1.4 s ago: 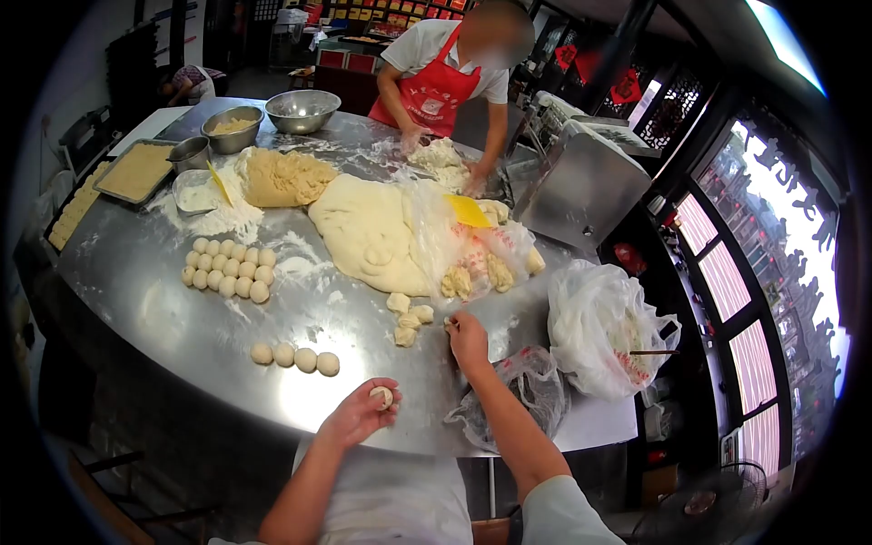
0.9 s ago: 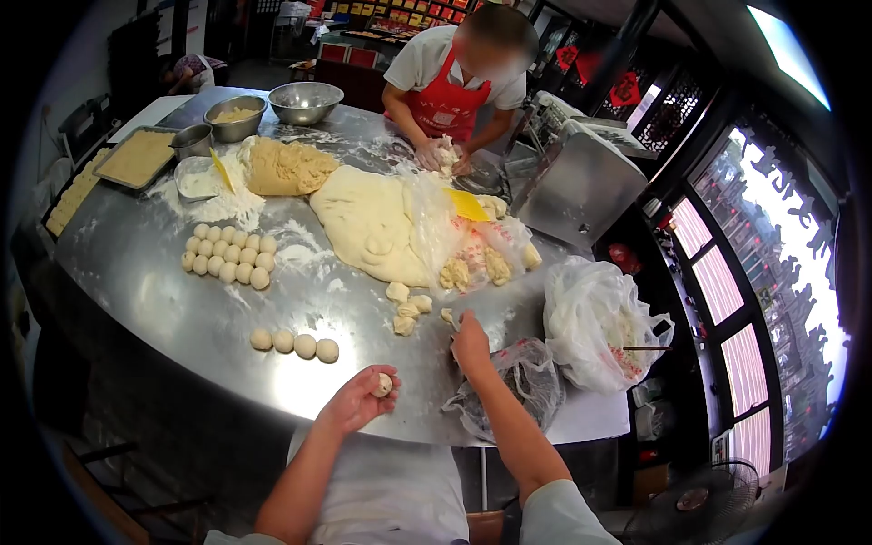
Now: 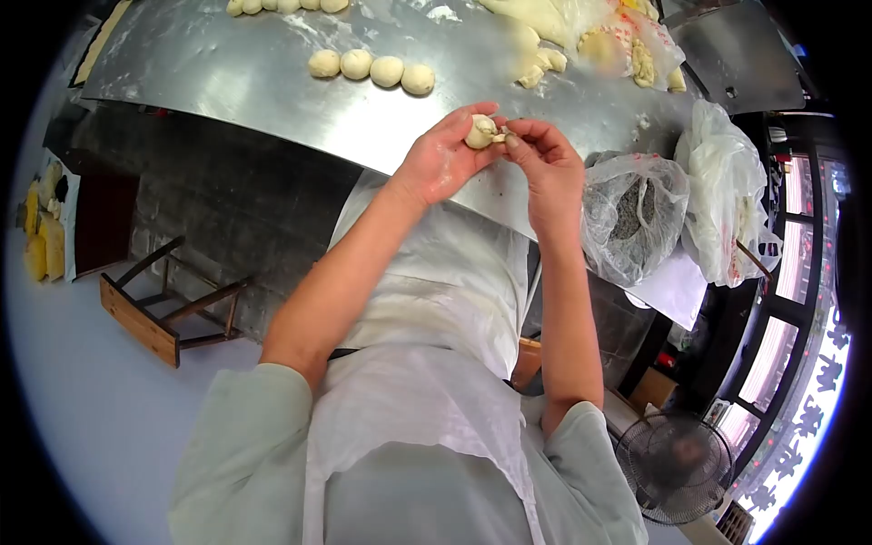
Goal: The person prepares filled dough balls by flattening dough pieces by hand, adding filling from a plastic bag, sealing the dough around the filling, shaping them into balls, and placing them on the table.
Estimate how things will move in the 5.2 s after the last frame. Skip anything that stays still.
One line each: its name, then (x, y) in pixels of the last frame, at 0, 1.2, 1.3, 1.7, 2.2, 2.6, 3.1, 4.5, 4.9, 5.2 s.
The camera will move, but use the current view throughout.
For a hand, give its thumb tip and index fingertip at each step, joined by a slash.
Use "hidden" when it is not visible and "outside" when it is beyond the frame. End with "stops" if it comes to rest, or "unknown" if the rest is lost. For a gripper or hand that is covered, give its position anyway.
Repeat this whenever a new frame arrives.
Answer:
round filled dough ball: (480, 132) (494, 149) (487, 146) (475, 144) (460, 141) (492, 143) hidden (506, 181) (499, 163) (494, 151)
small dough scrap: (500, 136) hidden hidden hidden (519, 124) (570, 125) stops
left hand: (465, 111)/(492, 107) (493, 131)/(510, 129) (493, 131)/(507, 128) (485, 134)/(487, 122) (461, 129)/(474, 120) (469, 110)/(510, 121) (521, 151)/(542, 159) (510, 142)/(533, 144) (519, 173)/(525, 132) (435, 132)/(445, 112)
right hand: (511, 138)/(512, 123) (532, 157)/(528, 122) (524, 151)/(517, 118) (504, 151)/(493, 120) (521, 131)/(523, 122) (531, 141)/(549, 107) (543, 147)/(536, 130) (495, 181)/(518, 135) (570, 167)/(568, 147) (518, 191)/(539, 152)

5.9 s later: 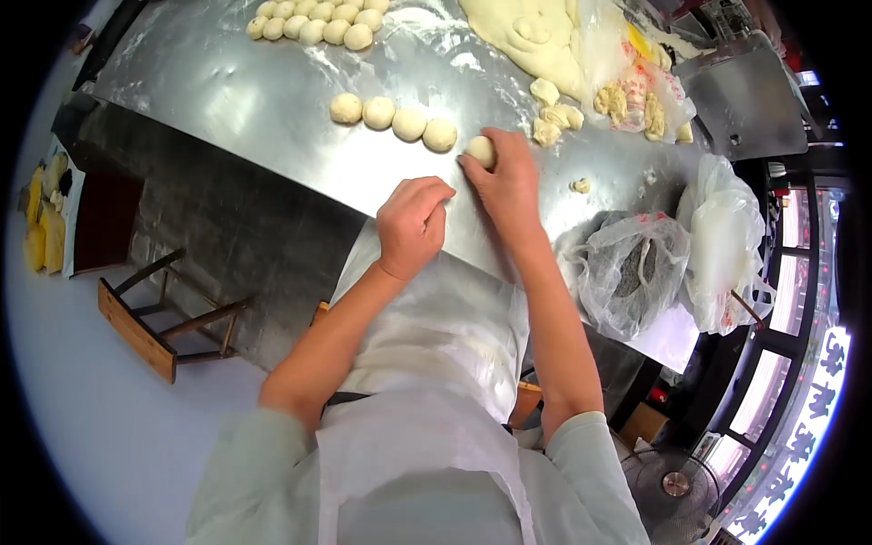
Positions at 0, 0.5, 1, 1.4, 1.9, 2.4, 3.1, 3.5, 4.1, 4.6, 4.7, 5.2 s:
pale dough piece: (553, 117) (553, 117) (536, 187) (500, 205) (495, 203) (503, 204) (506, 211) (502, 210) (505, 235) (524, 233) (527, 232) (540, 231)
small dough scrap: (580, 185) (580, 185) (580, 185) (580, 185) (542, 198) (512, 215) (519, 221) (591, 196) (594, 169) stops
left hand: (432, 197)/(447, 192) (437, 199)/(452, 193) (465, 202)/(473, 185) (517, 207)/(513, 188) (485, 187)/(510, 179) (502, 203)/(510, 184) (514, 216)/(516, 192) (510, 215)/(516, 190) (508, 229)/(515, 210) (476, 224)/(488, 212) (468, 228)/(481, 216) (479, 232)/(490, 222)
right hand: (467, 160)/(485, 134) (544, 142)/(574, 142) (533, 195)/(560, 180) (542, 239)/(562, 194) (546, 207)/(553, 198) (516, 224)/(526, 213) (525, 230)/(538, 220) (599, 206)/(610, 191) (543, 232)/(557, 212) (543, 184)/(581, 162) (531, 186)/(572, 162) (563, 208)/(578, 198)

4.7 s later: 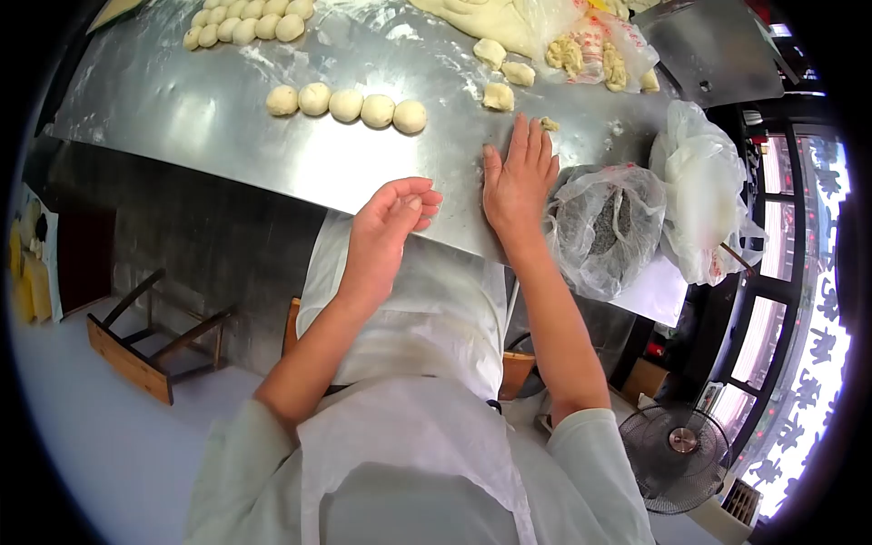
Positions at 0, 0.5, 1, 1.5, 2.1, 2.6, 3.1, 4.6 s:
pale dough piece: (486, 200) (501, 196) (486, 202) (460, 183) (468, 186) (466, 198) (459, 216) (563, 264)
small dough scrap: (549, 124) (549, 124) (549, 124) (536, 126) (492, 188) (515, 139) (532, 103) (532, 103)
left hand: (415, 201)/(428, 187) (427, 204)/(440, 192) (476, 178)/(499, 183) (461, 179)/(477, 161) (470, 181)/(482, 161) (472, 198)/(482, 184) (464, 209)/(473, 189) (576, 257)/(580, 243)
right hand: (483, 149)/(524, 119) (520, 169)/(536, 156) (492, 196)/(506, 156) (548, 129)/(550, 124) (509, 196)/(513, 180) (481, 216)/(487, 204) (555, 173)/(564, 151) (580, 258)/(591, 230)

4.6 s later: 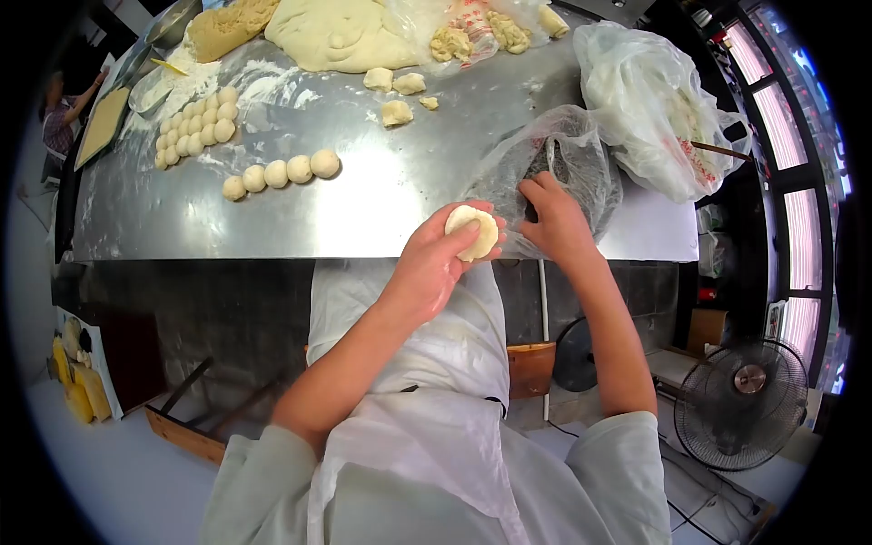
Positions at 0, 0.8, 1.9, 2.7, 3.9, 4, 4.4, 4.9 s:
pale dough piece: (471, 233) (465, 243) (520, 216) (536, 198) (537, 181) (540, 187) (540, 183) (551, 186)
left hand: (475, 220)/(488, 206) (468, 231)/(482, 215) (513, 188)/(532, 191) (526, 166)/(544, 167) (542, 170)/(549, 163) (540, 172)/(546, 164) (540, 168)/(546, 166) (556, 187)/(558, 187)
right hand: (525, 223)/(521, 191) (530, 230)/(530, 191) (549, 185)/(547, 175) (546, 190)/(543, 157) (557, 188)/(553, 175) (561, 190)/(555, 173) (566, 209)/(581, 162) (536, 197)/(548, 166)

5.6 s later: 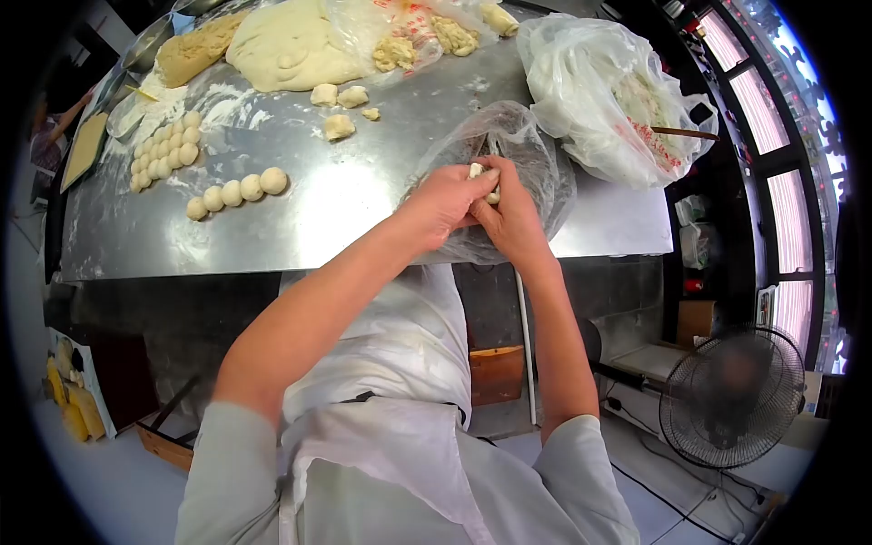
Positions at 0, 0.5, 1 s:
right hand: (465, 198)/(483, 162) (477, 186)/(496, 139) (467, 196)/(483, 159)

